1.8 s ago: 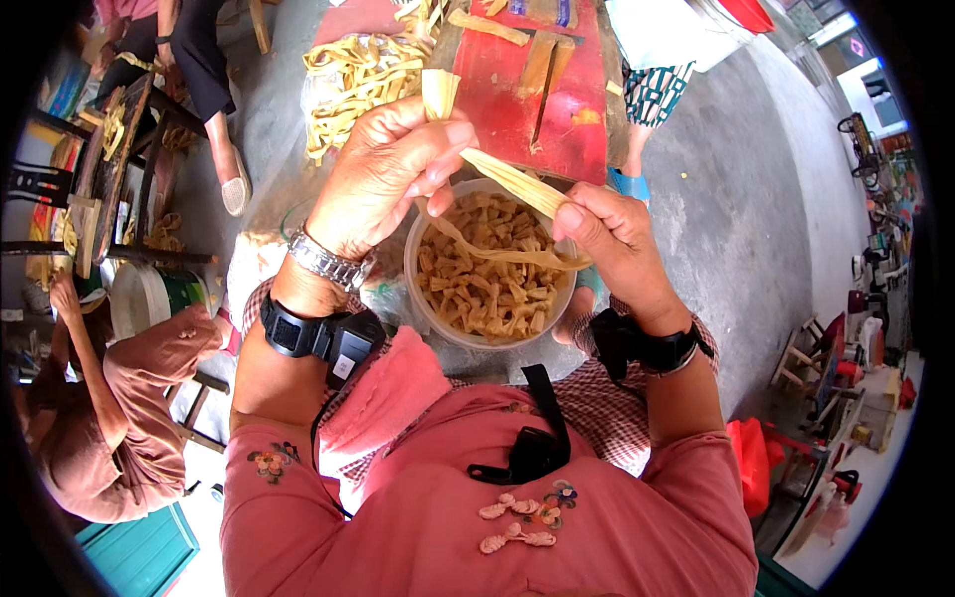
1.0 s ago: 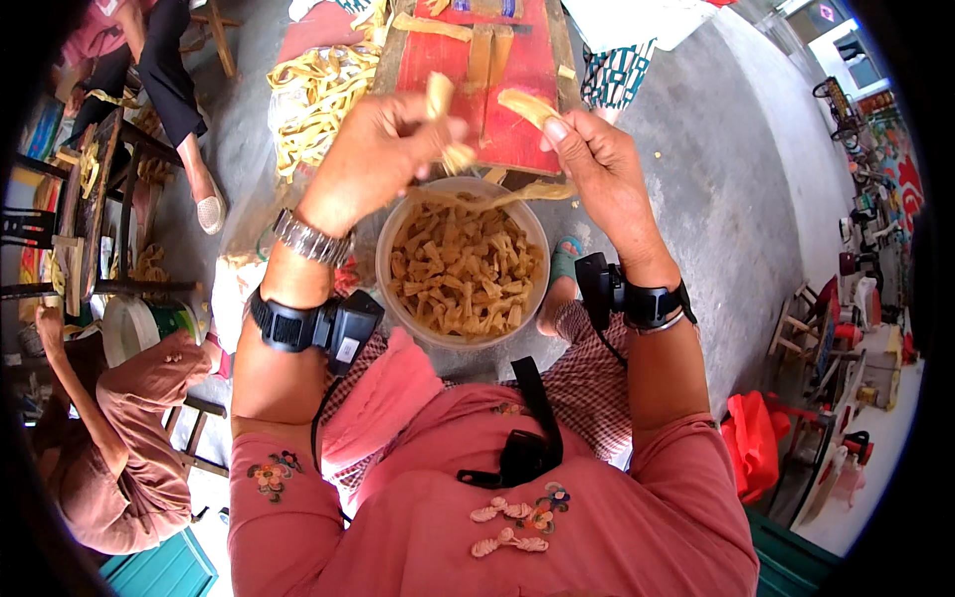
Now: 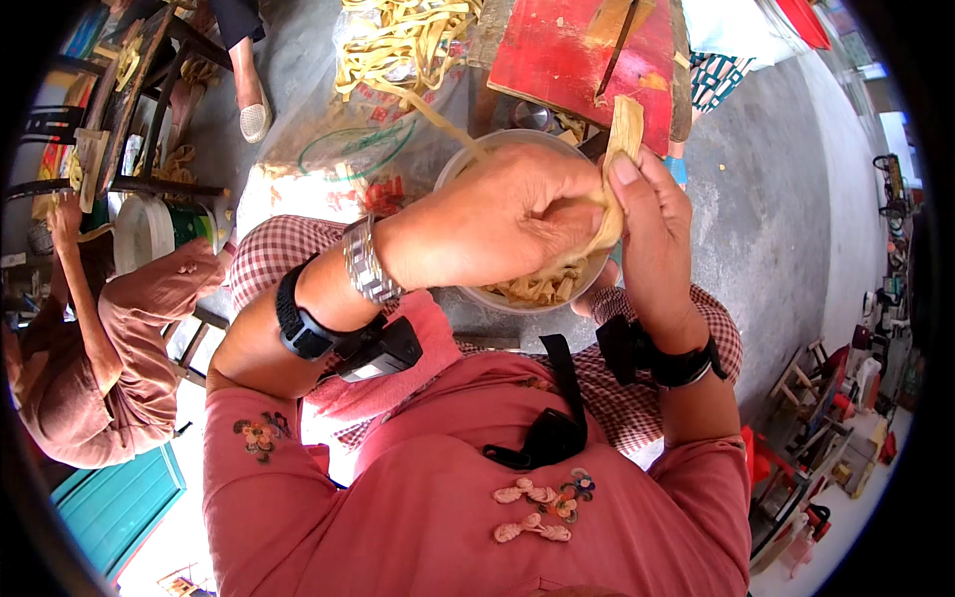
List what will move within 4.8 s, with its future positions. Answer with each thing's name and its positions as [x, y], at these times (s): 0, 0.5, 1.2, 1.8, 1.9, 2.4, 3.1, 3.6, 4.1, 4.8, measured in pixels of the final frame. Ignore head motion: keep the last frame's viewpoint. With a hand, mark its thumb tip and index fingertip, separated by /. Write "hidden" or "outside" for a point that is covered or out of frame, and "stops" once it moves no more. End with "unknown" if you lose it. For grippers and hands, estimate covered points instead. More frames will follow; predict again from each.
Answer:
long yellow tofu skin strip: [613, 201] [574, 226] [590, 214] [561, 189] [550, 165] [553, 160] [608, 146] [602, 152] [632, 102] [599, 106]
left hand: [597, 216]/[582, 223] [607, 195]/[610, 182] [618, 181]/[636, 162] [576, 90]/[625, 169] [541, 58]/[607, 141] [543, 69]/[591, 144] [588, 85]/[603, 129] [602, 108]/[606, 127] [586, 43]/[597, 48] [579, 137]/[573, 145]
right hand: [625, 159]/[594, 163] [614, 195]/[584, 186] [629, 177]/[622, 150] [610, 196]/[622, 185] [637, 195]/[646, 203] [604, 195]/[593, 215] [630, 187]/[627, 198] [614, 185]/[617, 187] [665, 136]/[670, 155] [627, 143]/[635, 153]

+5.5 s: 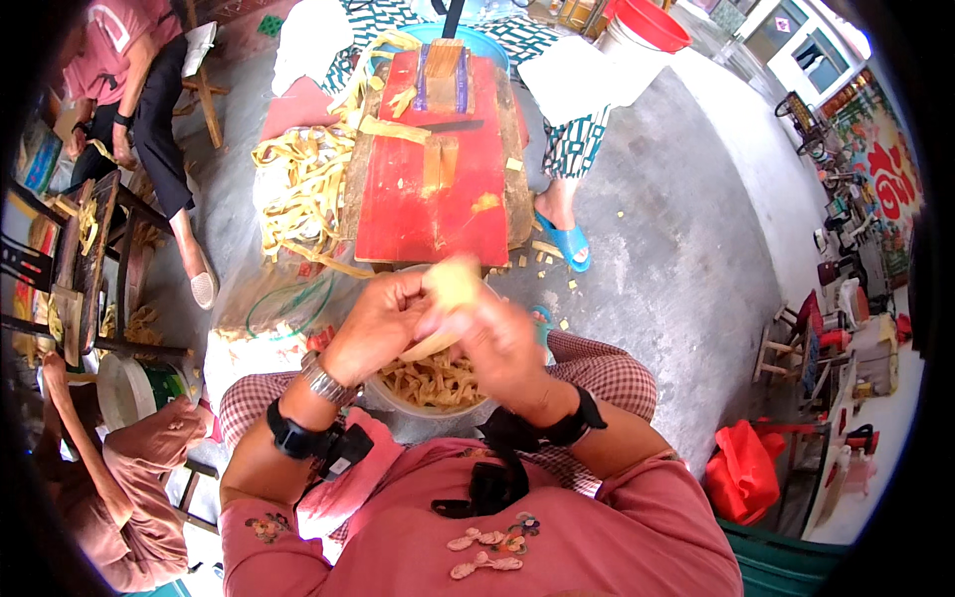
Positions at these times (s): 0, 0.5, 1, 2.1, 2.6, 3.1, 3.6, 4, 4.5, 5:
long yellow tofu skin strip: [451, 291] [443, 317] [425, 328] [424, 308] [422, 291] [427, 253] [463, 204] [481, 234] [405, 372] [462, 316]
left hand: [448, 303]/[450, 301] [419, 319]/[443, 287] [428, 311]/[448, 283] [385, 253]/[448, 274] [406, 259]/[413, 266] [379, 218]/[380, 233] [412, 173]/[395, 186] [465, 316]/[453, 313] [408, 272]/[425, 290] [451, 340]/[443, 331]
right hand: [444, 329]/[434, 329] [448, 284]/[427, 300] [445, 318]/[439, 302] [488, 277]/[494, 292] [459, 305]/[463, 305] [482, 268]/[497, 284] [489, 202]/[499, 211] [486, 255]/[486, 270] [420, 382]/[423, 395] [464, 296]/[447, 303]

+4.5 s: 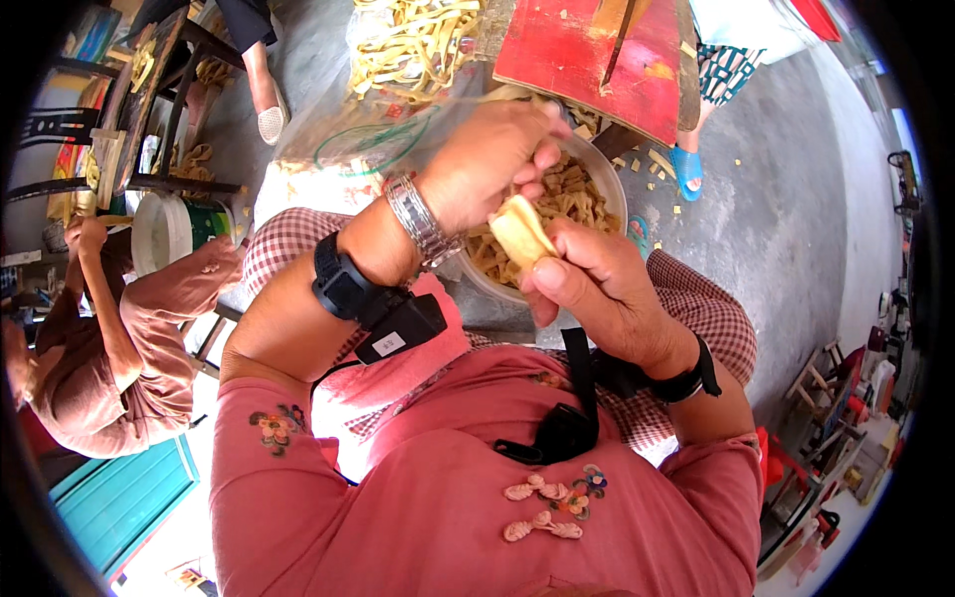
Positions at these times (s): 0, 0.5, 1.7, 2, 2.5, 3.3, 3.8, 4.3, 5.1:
long yellow tofu skin strip: [522, 236] [627, 182] [601, 166] [605, 196] [603, 167] [575, 149] [623, 71] [649, 64] [495, 250]
left hand: [552, 112]/[565, 143] [611, 206]/[601, 193] [615, 163]/[632, 137] [606, 142]/[625, 153] [552, 71]/[620, 140] [591, 134]/[580, 139] [569, 22]/[572, 21] [559, 10]/[544, 19] [562, 116]/[575, 150]
right hand: [555, 252]/[545, 272] [632, 159]/[601, 162] [627, 154]/[609, 152] [643, 147]/[636, 127] [724, 152]/[683, 167] [589, 170]/[581, 173] [666, 112]/[663, 147] [661, 82]/[670, 103] [516, 265]/[519, 276]

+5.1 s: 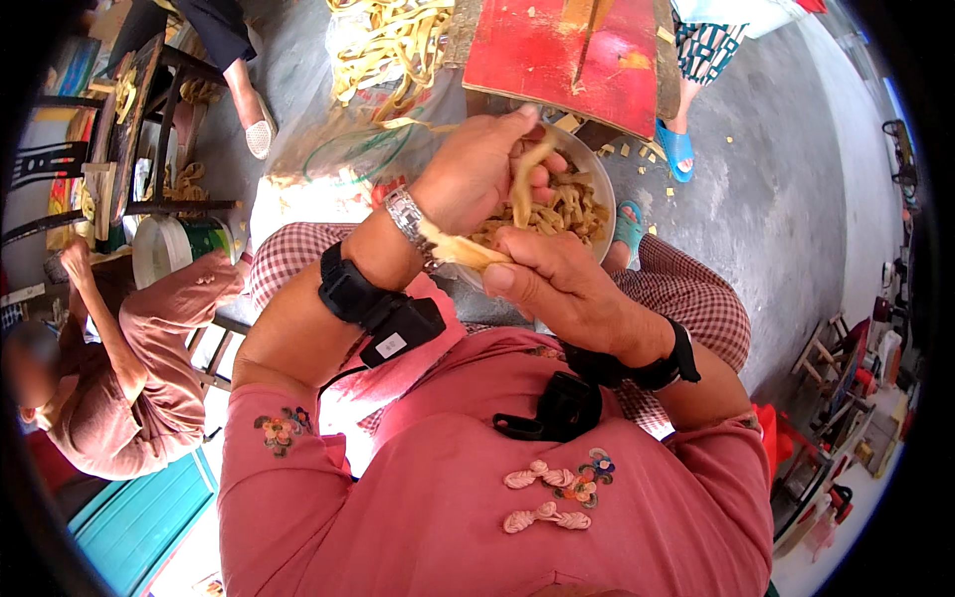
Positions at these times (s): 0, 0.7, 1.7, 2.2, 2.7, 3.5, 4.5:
long yellow tofu skin strip: [477, 254] [582, 215] [563, 210] [558, 222] [531, 176] [514, 136] [615, 63]
left hand: [538, 115]/[554, 147] [565, 186]/[575, 162] [584, 160]/[613, 146] [561, 145]/[603, 200] [531, 118]/[570, 174] [564, 151]/[559, 160] [529, 30]/[522, 32]
right hand: [495, 270]/[501, 279] [583, 146]/[555, 175] [606, 146]/[587, 128] [683, 153]/[654, 186] [572, 201]/[550, 202] [551, 188]/[540, 195] [634, 77]/[643, 97]

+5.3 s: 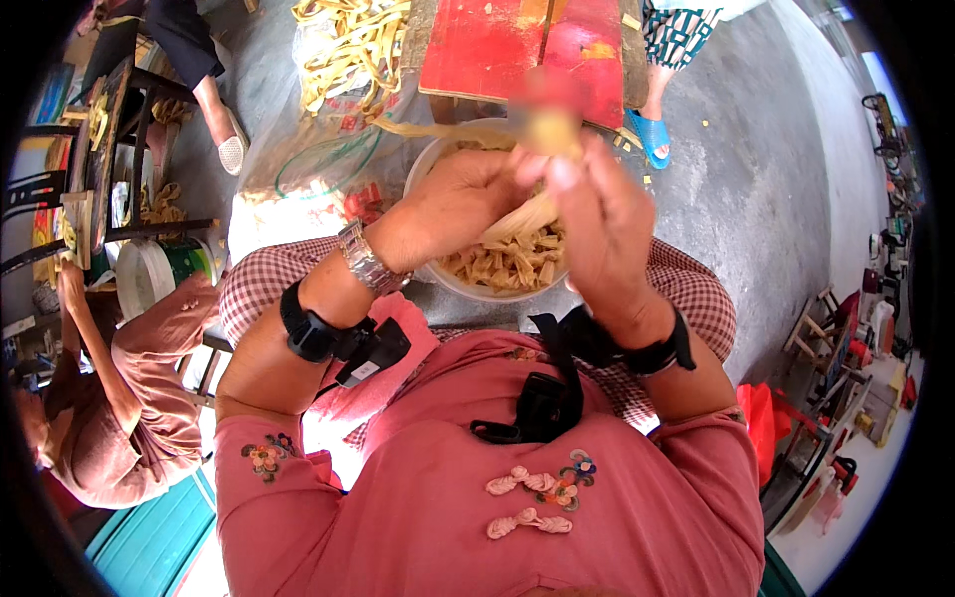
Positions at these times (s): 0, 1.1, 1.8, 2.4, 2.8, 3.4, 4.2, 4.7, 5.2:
long yellow tofu skin strip: [530, 212] [529, 191] [518, 161] [502, 132] [498, 127] [504, 120] [536, 97] [603, 58] [434, 254]
left hand: [534, 182]/[542, 191] [517, 156]/[548, 132] [528, 140]/[559, 133] [398, 48]/[479, 88] [445, 43]/[513, 103] [440, 75]/[456, 77] [479, 53]/[485, 46] [475, 5]/[474, 13] [509, 181]/[519, 202]
right hand: [541, 173]/[530, 180] [552, 158]/[536, 152] [564, 135]/[547, 120] [591, 150]/[578, 162] [529, 170]/[519, 183] [560, 160]/[565, 165] [591, 119]/[602, 156] [611, 64]/[624, 80] [457, 264]/[476, 254]

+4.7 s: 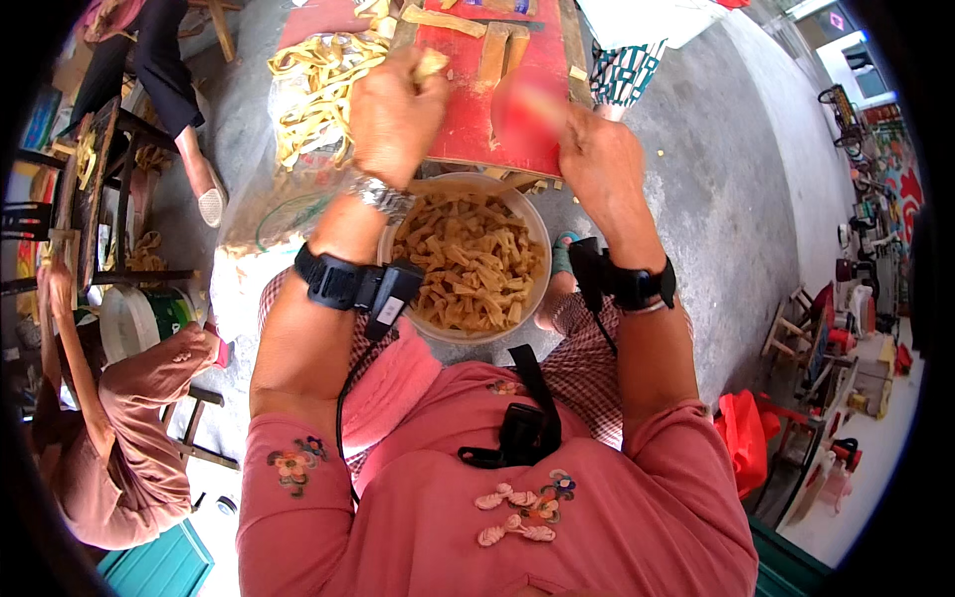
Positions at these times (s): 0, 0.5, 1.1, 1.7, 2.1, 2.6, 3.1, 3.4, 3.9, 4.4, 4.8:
long yellow tofu skin strip: [549, 112] [410, 298] [488, 244] [457, 240] [483, 229] [477, 234] [463, 225] [477, 240] [467, 262] [450, 232] [464, 224]
left hand: [437, 72]/[437, 80] [472, 229]/[483, 248] [472, 240]/[475, 227] [462, 202]/[479, 199] [459, 233]/[505, 191] [467, 234]/[502, 203] [495, 253]/[481, 152] [483, 212]/[498, 167] [470, 198]/[515, 222] [436, 177]/[483, 207] [416, 149]/[471, 178]
right hand: [556, 117]/[569, 129] [431, 305]/[447, 296] [492, 197]/[478, 212] [474, 229]/[464, 219] [510, 213]/[486, 203] [508, 212]/[478, 205] [501, 217]/[478, 226] [499, 215]/[491, 197] [530, 200]/[510, 223] [508, 241]/[505, 248] [500, 246]/[510, 273]

